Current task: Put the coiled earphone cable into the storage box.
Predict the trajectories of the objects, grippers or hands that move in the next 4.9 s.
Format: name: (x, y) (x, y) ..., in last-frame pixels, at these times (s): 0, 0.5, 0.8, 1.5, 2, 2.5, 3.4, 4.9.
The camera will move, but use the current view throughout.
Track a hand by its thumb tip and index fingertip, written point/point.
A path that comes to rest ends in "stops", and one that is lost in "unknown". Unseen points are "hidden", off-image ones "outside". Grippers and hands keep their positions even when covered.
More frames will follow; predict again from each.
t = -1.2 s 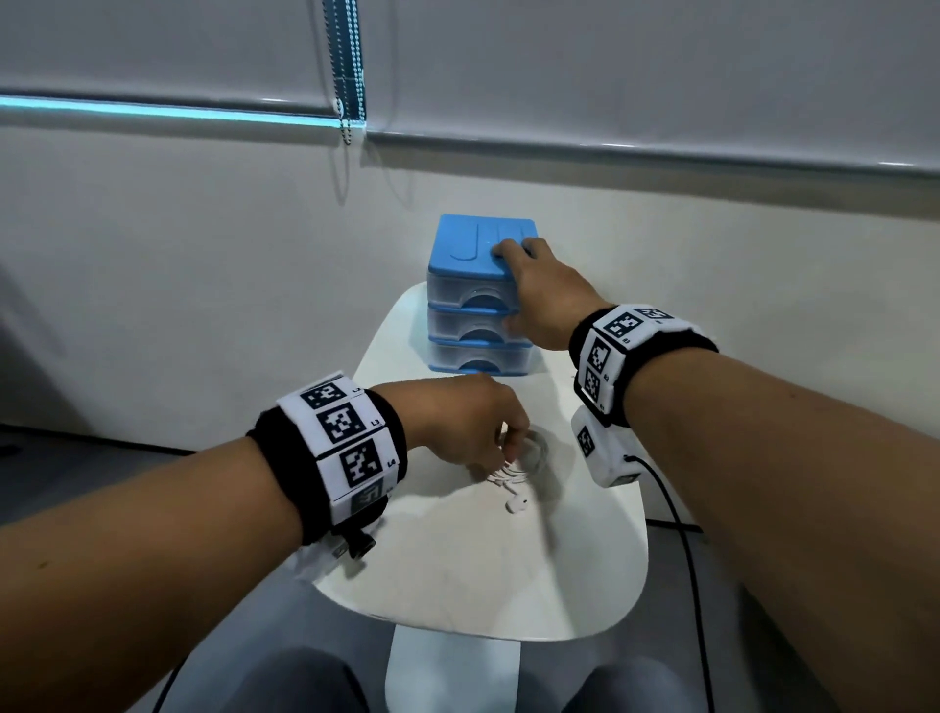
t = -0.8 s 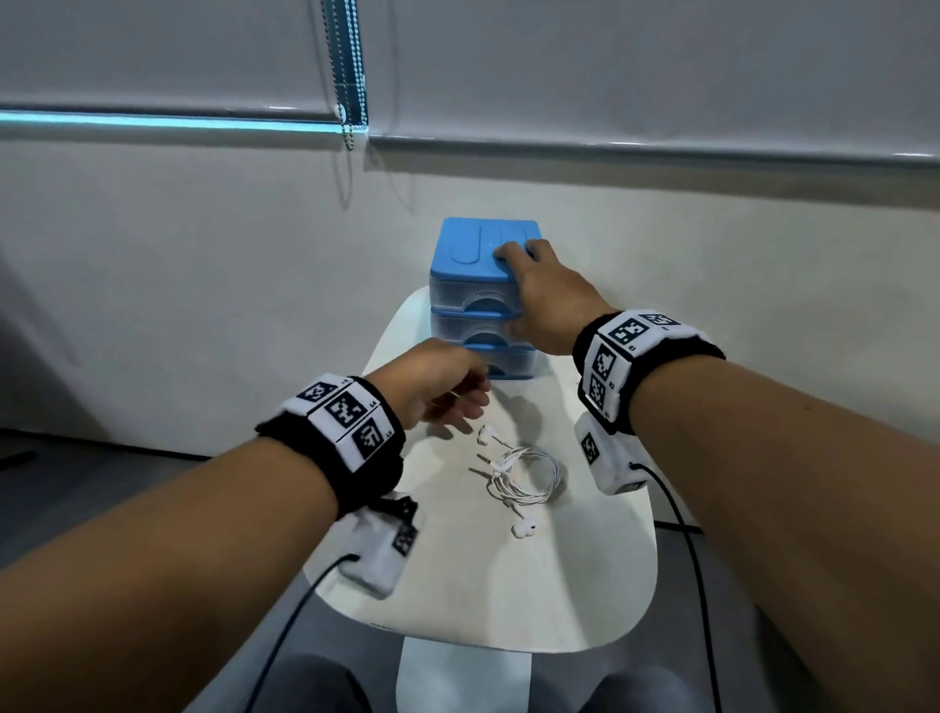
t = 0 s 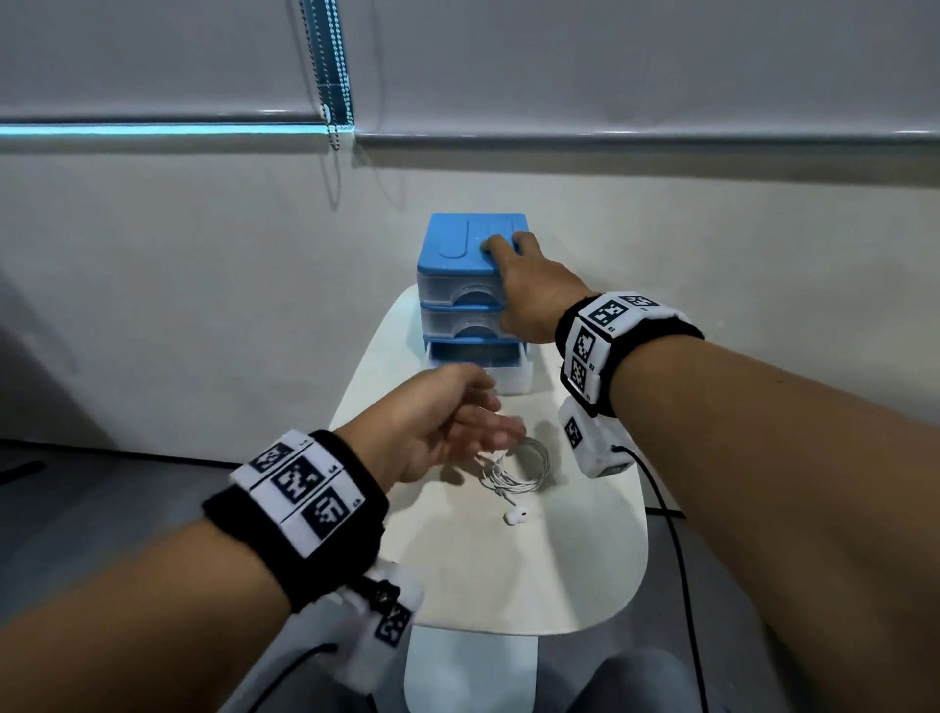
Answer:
coiled white earphones: (514, 468) (514, 468) (514, 468) (501, 474) (458, 304) (450, 350) (465, 373) hidden
translucent plastic drawer: (488, 373) (488, 386) (481, 400) (467, 405) stops
left hand: (484, 380)/(497, 402) (450, 383)/(448, 393) (458, 399)/(437, 411) (422, 371)/(444, 253) (422, 375)/(428, 292) (420, 377)/(439, 258) (423, 378)/(442, 256) (452, 277)/(467, 248)
right hand: (515, 315)/(494, 259) (509, 316)/(491, 254) (512, 311)/(492, 244) (550, 452)/(555, 458) (491, 262)/(494, 273) (473, 337)/(480, 343) (484, 373)/(501, 361) (515, 311)/(536, 259)

